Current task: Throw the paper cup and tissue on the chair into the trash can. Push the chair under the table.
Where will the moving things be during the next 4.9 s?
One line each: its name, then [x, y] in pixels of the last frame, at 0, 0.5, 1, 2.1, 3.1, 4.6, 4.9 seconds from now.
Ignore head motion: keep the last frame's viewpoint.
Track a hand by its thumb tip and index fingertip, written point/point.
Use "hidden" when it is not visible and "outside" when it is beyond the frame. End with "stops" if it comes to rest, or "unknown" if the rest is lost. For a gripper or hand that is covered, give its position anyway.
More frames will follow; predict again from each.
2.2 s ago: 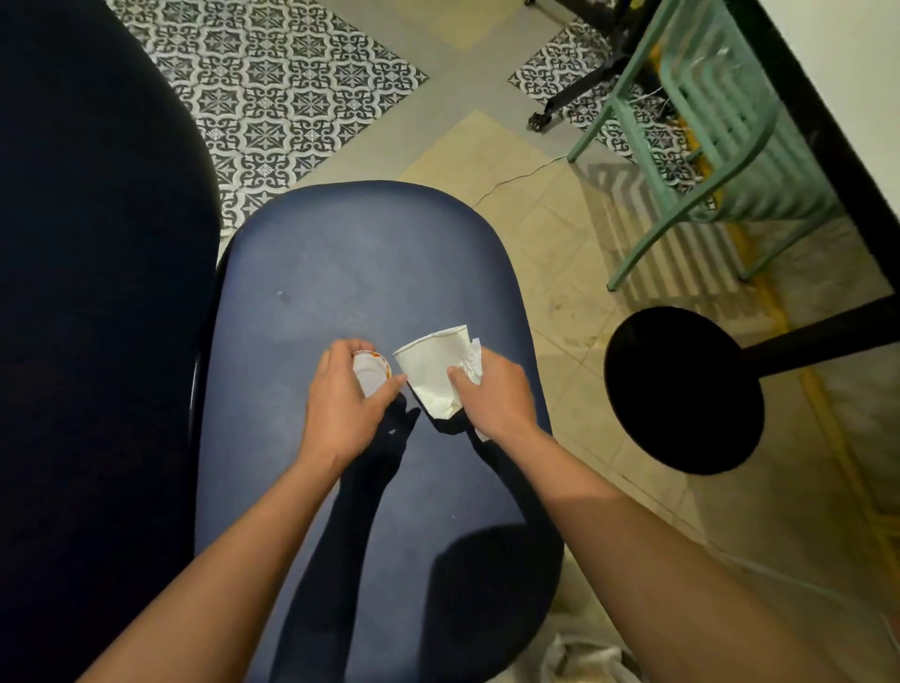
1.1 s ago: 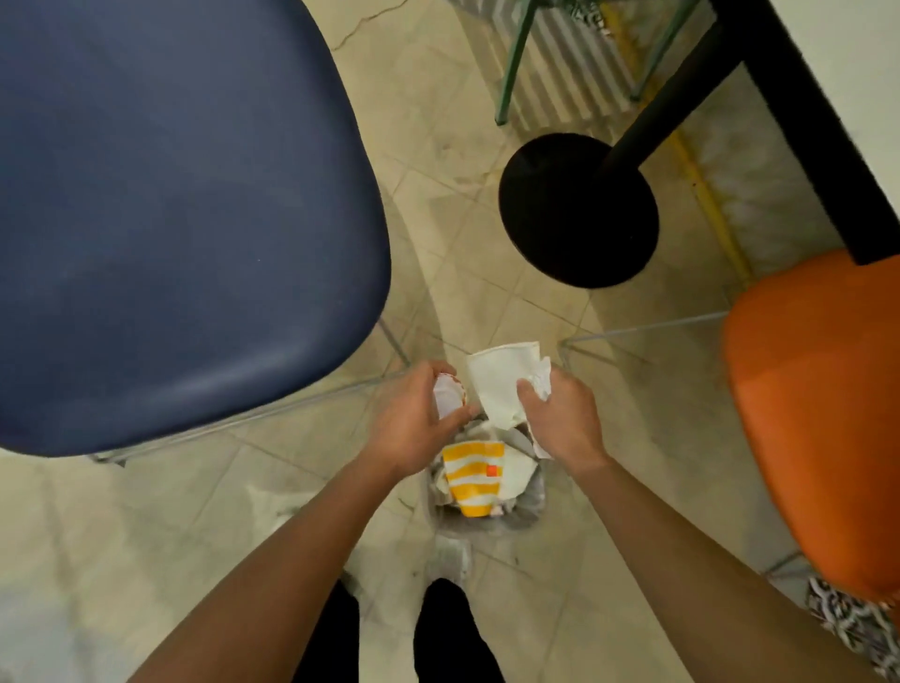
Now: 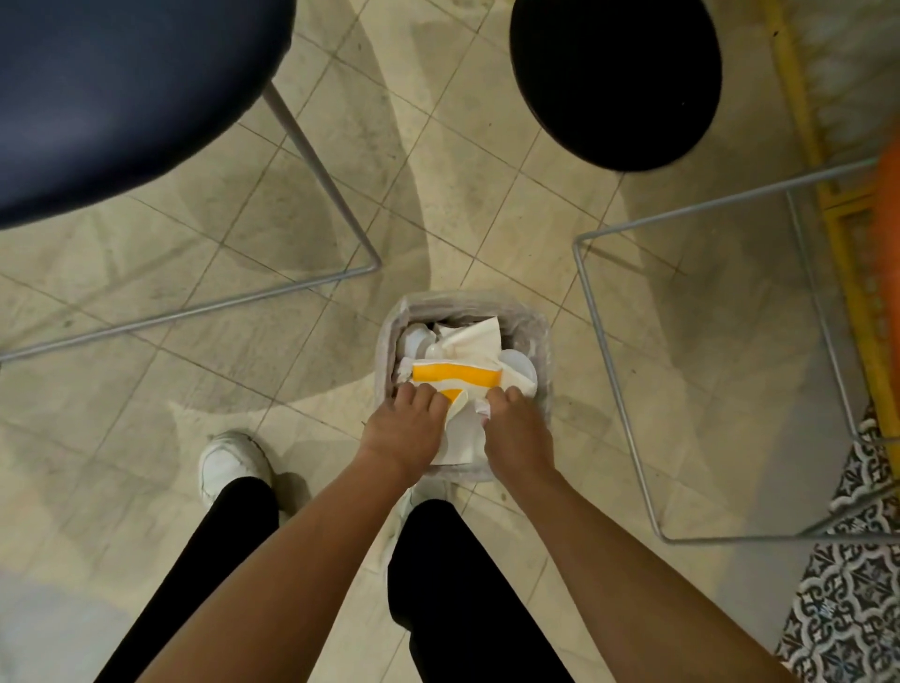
flattened white paper cup with tissue: [464, 430] [480, 413] [470, 403] stops
left hand: [427, 425]/[440, 388] [457, 425]/[450, 354] [433, 376]/[422, 325] [419, 346]/[429, 295] unknown
right hand: [489, 407]/[489, 388] [491, 338]/[507, 333] [472, 341]/[478, 326] [481, 334]/[494, 307] unknown

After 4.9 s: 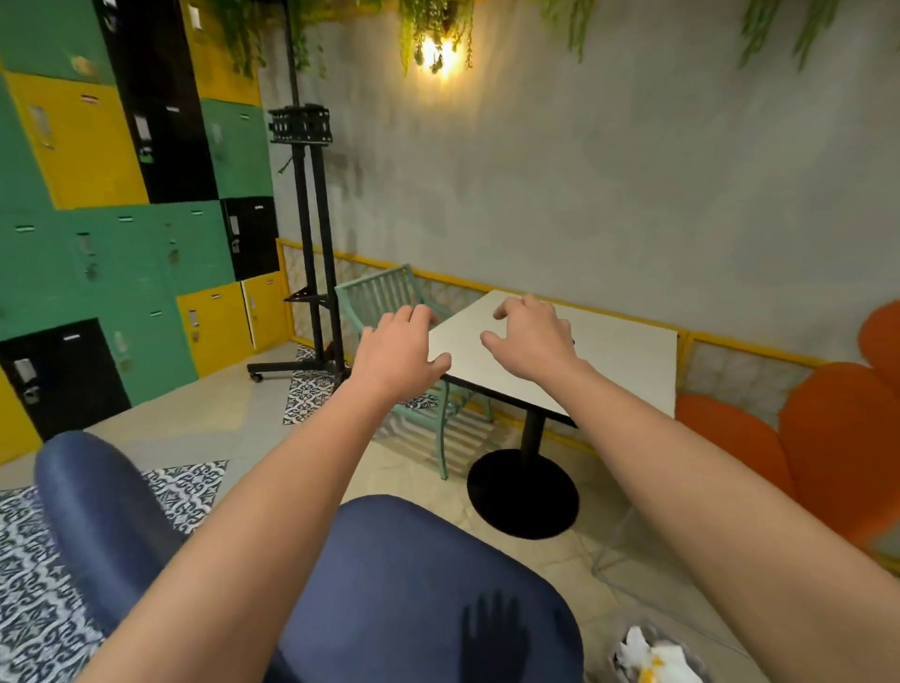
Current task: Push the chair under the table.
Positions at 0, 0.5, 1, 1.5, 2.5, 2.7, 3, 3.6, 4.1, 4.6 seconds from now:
blue padded chair: [373, 599] [373, 599] [373, 599] [373, 599] [373, 623] [377, 615] [391, 601] [420, 558] [441, 528] [450, 514]
left hand: [450, 350]/[432, 316] [389, 358]/[390, 316] [291, 434]/[302, 377] [174, 538]/[213, 469] [157, 537]/[148, 559] [174, 524]/[171, 546] [208, 502]/[211, 521] [303, 437]/[281, 464] [358, 402]/[342, 425] [380, 386]/[360, 406]
right hand: [485, 330]/[498, 313] [421, 346]/[447, 327] [341, 419]/[384, 390] [237, 516]/[303, 498] [242, 575]/[263, 632] [237, 566]/[272, 614] [269, 535]/[306, 575] [362, 459]/[386, 494] [411, 418]/[430, 449] [429, 400]/[442, 429]

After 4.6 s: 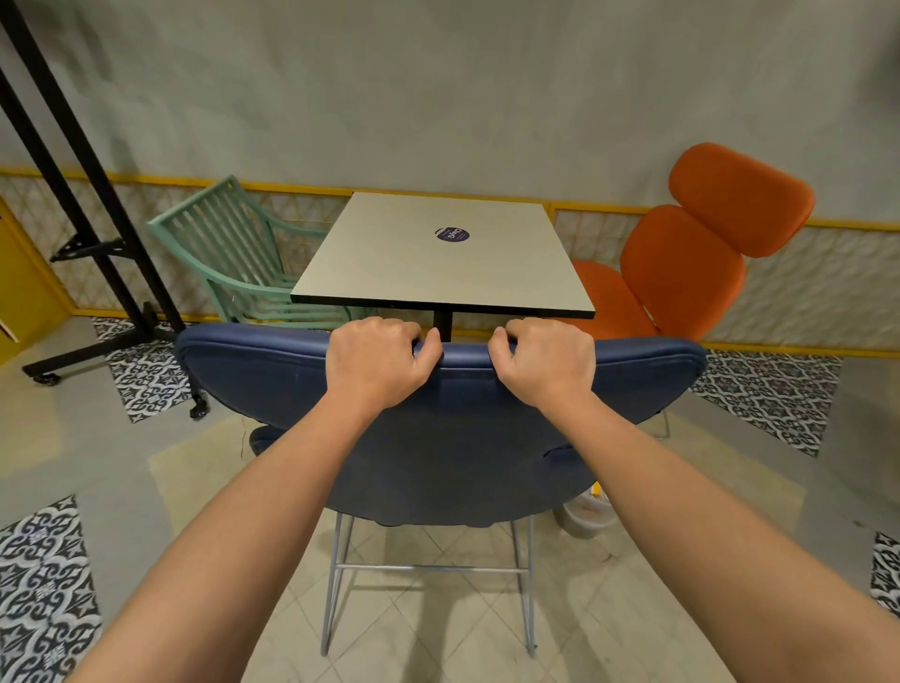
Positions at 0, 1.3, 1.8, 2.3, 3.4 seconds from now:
blue padded chair: [439, 434] [440, 407] [440, 376] [438, 355] [435, 343]
left hand: [429, 327]/[399, 361] [398, 295]/[375, 327] [403, 264]/[384, 296] [401, 244]/[383, 274] [397, 230]/[381, 257]
right hand: [500, 325]/[513, 353] [492, 293]/[509, 317] [491, 263]/[507, 289] [482, 242]/[495, 268] [474, 233]/[488, 258]

